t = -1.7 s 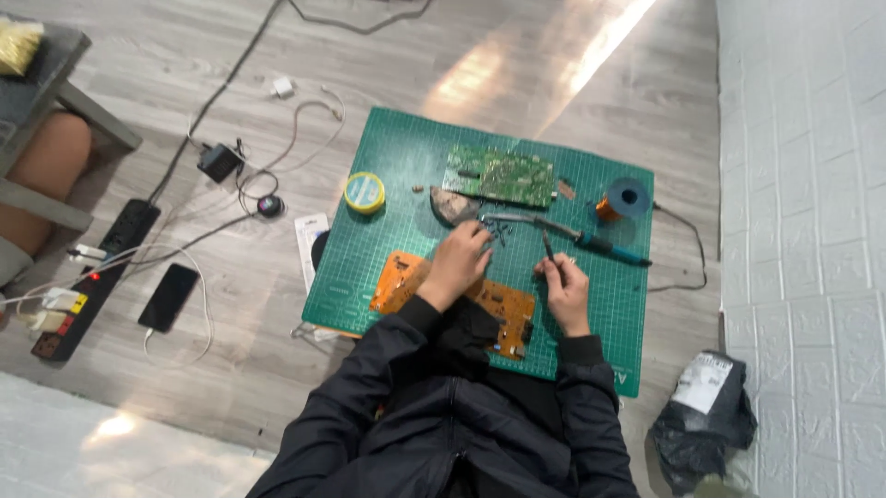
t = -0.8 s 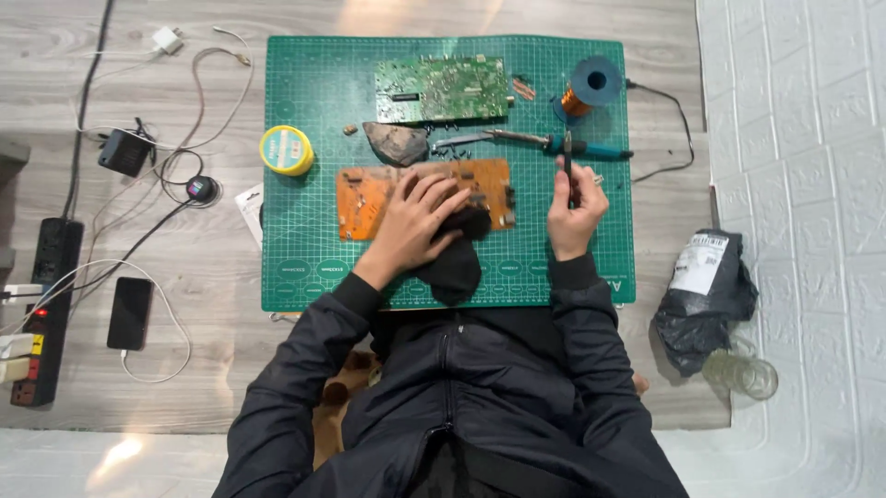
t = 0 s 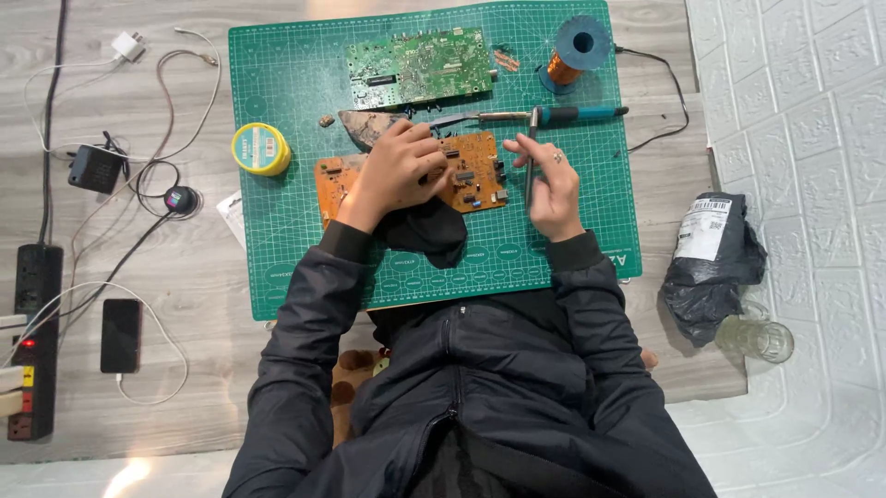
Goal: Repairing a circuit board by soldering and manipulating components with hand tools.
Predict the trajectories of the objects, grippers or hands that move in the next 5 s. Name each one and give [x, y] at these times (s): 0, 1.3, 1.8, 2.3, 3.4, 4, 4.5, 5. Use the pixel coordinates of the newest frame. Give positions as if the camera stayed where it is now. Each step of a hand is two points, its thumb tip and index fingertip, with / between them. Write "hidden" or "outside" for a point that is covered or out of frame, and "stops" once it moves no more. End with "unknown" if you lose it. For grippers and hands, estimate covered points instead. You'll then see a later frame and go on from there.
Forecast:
orange circuit board: [410, 181] [408, 174] [404, 175] [407, 173] [374, 198] [361, 216] [357, 216] [385, 213]
black tweezers: [530, 155] [511, 177] [513, 180] [518, 178] [534, 168] [534, 167] [533, 162] [542, 163]
left hand: [454, 163]/[436, 166] [456, 168]/[448, 162] [454, 168]/[450, 161] [455, 167]/[449, 161] [453, 162]/[456, 164] [454, 158]/[453, 165] [459, 164]/[455, 163] [463, 149]/[460, 156]
right hand: [537, 165]/[515, 135] [494, 167]/[490, 167] [496, 169]/[490, 170] [503, 165]/[496, 166] [519, 154]/[512, 153] [521, 152]/[513, 153] [521, 149]/[513, 149] [529, 147]/[521, 148]

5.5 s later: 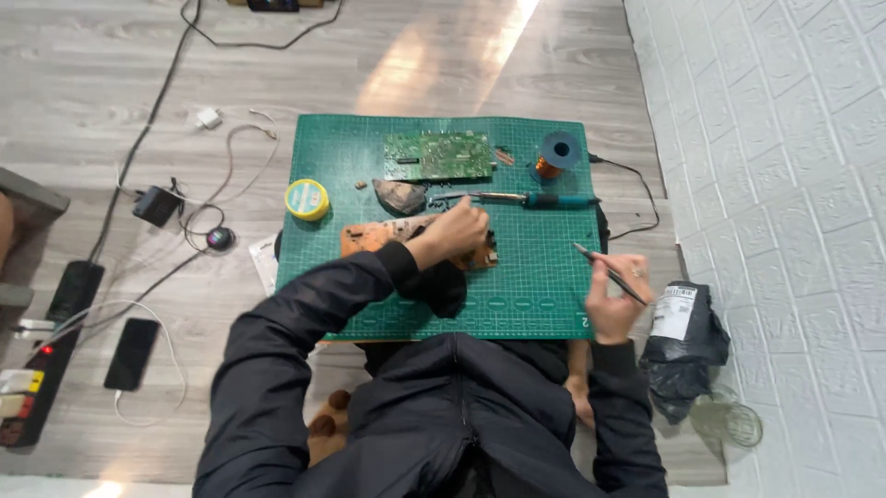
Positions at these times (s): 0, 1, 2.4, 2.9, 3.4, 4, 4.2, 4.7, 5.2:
black cloth: [439, 286] [453, 279] [449, 286] [433, 278] [408, 275] stops
black tweezers: [611, 274] [563, 284] [534, 282] [551, 250] [551, 243] stops
left hand: [477, 226]/[478, 224] [449, 271]/[440, 245] [439, 285]/[436, 277] [427, 288]/[430, 286] [432, 301]/[445, 280] [446, 415]/[452, 345] [444, 411]/[443, 364] [452, 405]/[464, 343] [434, 415]/[423, 403]
right hand: [601, 258]/[596, 258] [558, 278]/[550, 269] [535, 279]/[534, 276] [543, 270]/[553, 236] [540, 288]/[572, 239] [505, 381]/[466, 354] [496, 376]/[471, 363] [510, 375]/[497, 361] [492, 386]/[483, 382]

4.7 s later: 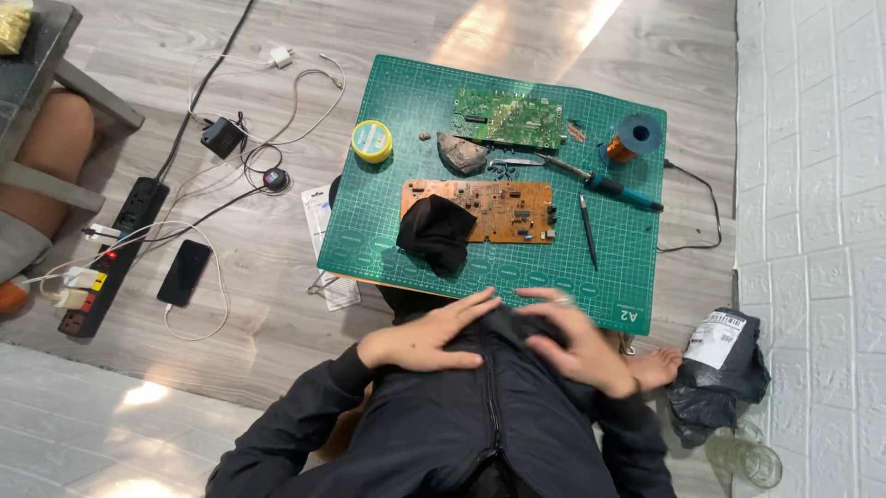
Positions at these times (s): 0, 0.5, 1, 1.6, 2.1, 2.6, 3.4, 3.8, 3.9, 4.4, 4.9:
small table with green cutting mat: [500, 187] [500, 187] [500, 187] [500, 187] [500, 187] [494, 173] [496, 182] [503, 186] [504, 187] [507, 187] [484, 196]
left hand: [469, 358]/[489, 303] [449, 367]/[437, 358] [446, 368]/[441, 345] [376, 348]/[366, 340] [385, 324]/[377, 309] [379, 325]/[373, 308] [386, 337]/[380, 306] [383, 334]/[377, 305] [381, 326]/[377, 305] [291, 293]/[301, 284] [320, 266]/[312, 254]
right hand: [530, 341]/[519, 326] [508, 351]/[499, 347] [510, 348]/[494, 338] [556, 315]/[554, 299] [582, 303]/[582, 272] [569, 314]/[580, 259] [568, 320]/[578, 268] [573, 320]/[583, 266] [573, 321]/[585, 267] [572, 322]/[589, 269] [597, 301]/[612, 270]

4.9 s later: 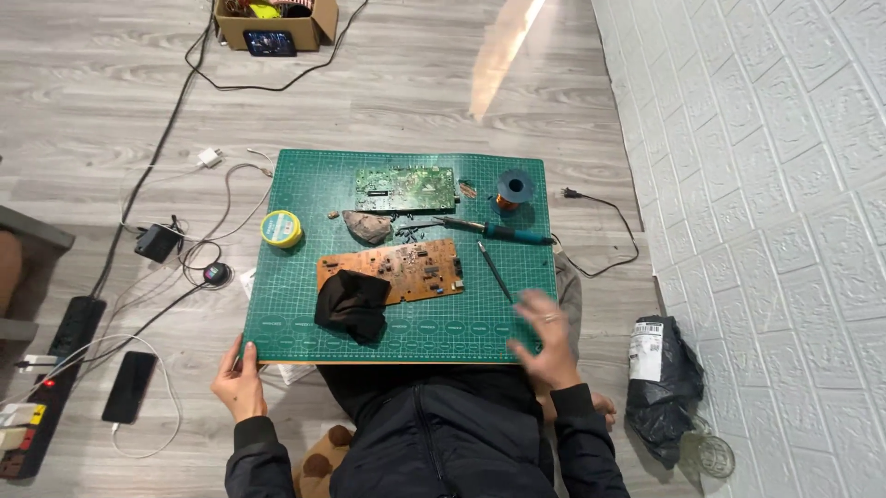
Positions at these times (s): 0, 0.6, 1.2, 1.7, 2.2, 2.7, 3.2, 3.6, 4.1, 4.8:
orange circuit board: [390, 274] [390, 274] [390, 274] [408, 278] [407, 271] stops
black cloth: [352, 304] [352, 304] [378, 305] [376, 301] stops
black tweezers: [496, 273] [496, 273] [505, 274] [508, 280] [495, 283] [521, 280] stops
left hand: [249, 346]/[241, 335] [241, 348]/[246, 342] [367, 289]/[372, 282] [444, 285]/[448, 274] [454, 297]/[455, 274] [449, 291]/[456, 275] [449, 291]/[459, 272] stops
right hand: [507, 337]/[514, 307] [545, 314]/[562, 296] [502, 292]/[517, 280] [515, 285]/[515, 284] [502, 288]/[501, 286] [526, 291]/[528, 284] stops

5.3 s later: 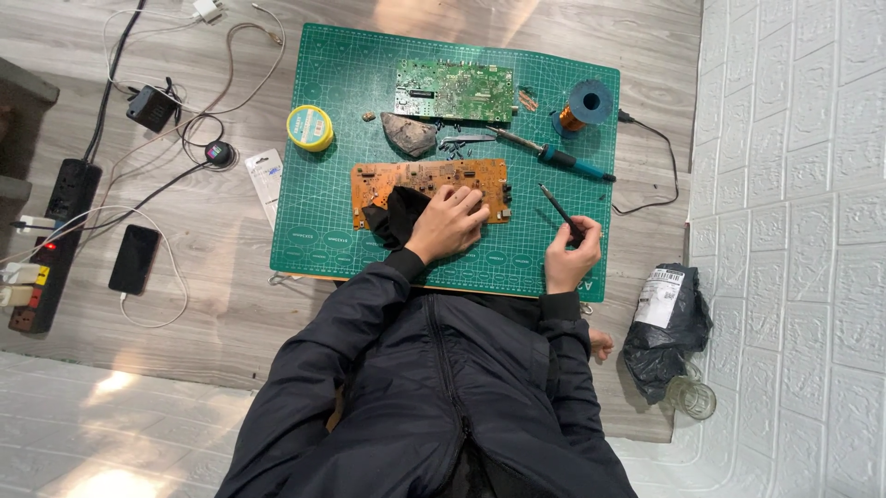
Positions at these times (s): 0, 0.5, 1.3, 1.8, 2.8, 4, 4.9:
left hand: [478, 220]/[484, 207] [480, 218]/[481, 209] [481, 214]/[481, 204] [480, 217]/[482, 202] [481, 219]/[489, 209] [483, 221]/[500, 207] [477, 226]/[503, 217]

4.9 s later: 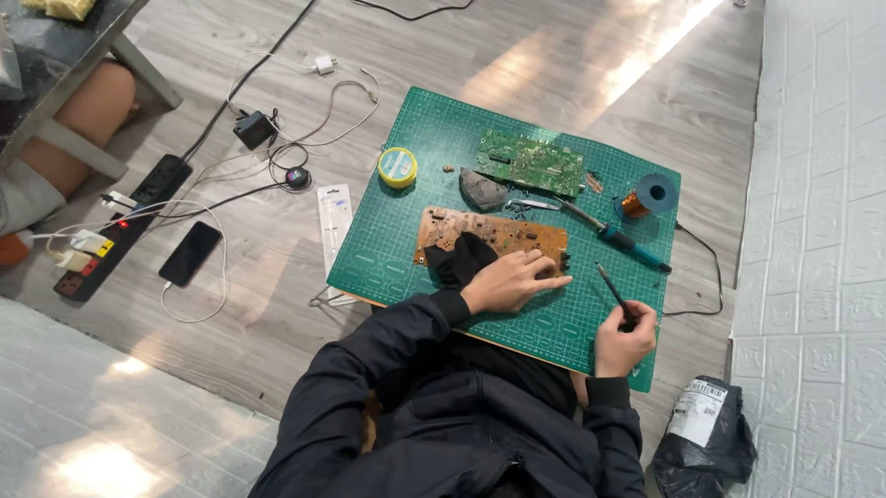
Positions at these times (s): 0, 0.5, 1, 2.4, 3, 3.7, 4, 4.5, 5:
black tweezers: [616, 293] [619, 295] [621, 307] [624, 308] [591, 300] stops
left hand: [537, 282]/[565, 277] [544, 291]/[559, 288] [545, 300]/[568, 292] [551, 291]/[561, 283] [491, 267]/[509, 256] [371, 237]/[367, 206] [365, 238]/[364, 204] [361, 237]/[360, 205] [463, 235]/[469, 224]
right hand: [620, 307]/[627, 304] [623, 309]/[630, 306] [625, 319]/[632, 315] [629, 319]/[634, 315] [623, 314]/[645, 309] [656, 332]/[647, 334] [656, 340]/[647, 337] [638, 346]/[632, 339] [591, 297]/[601, 285]

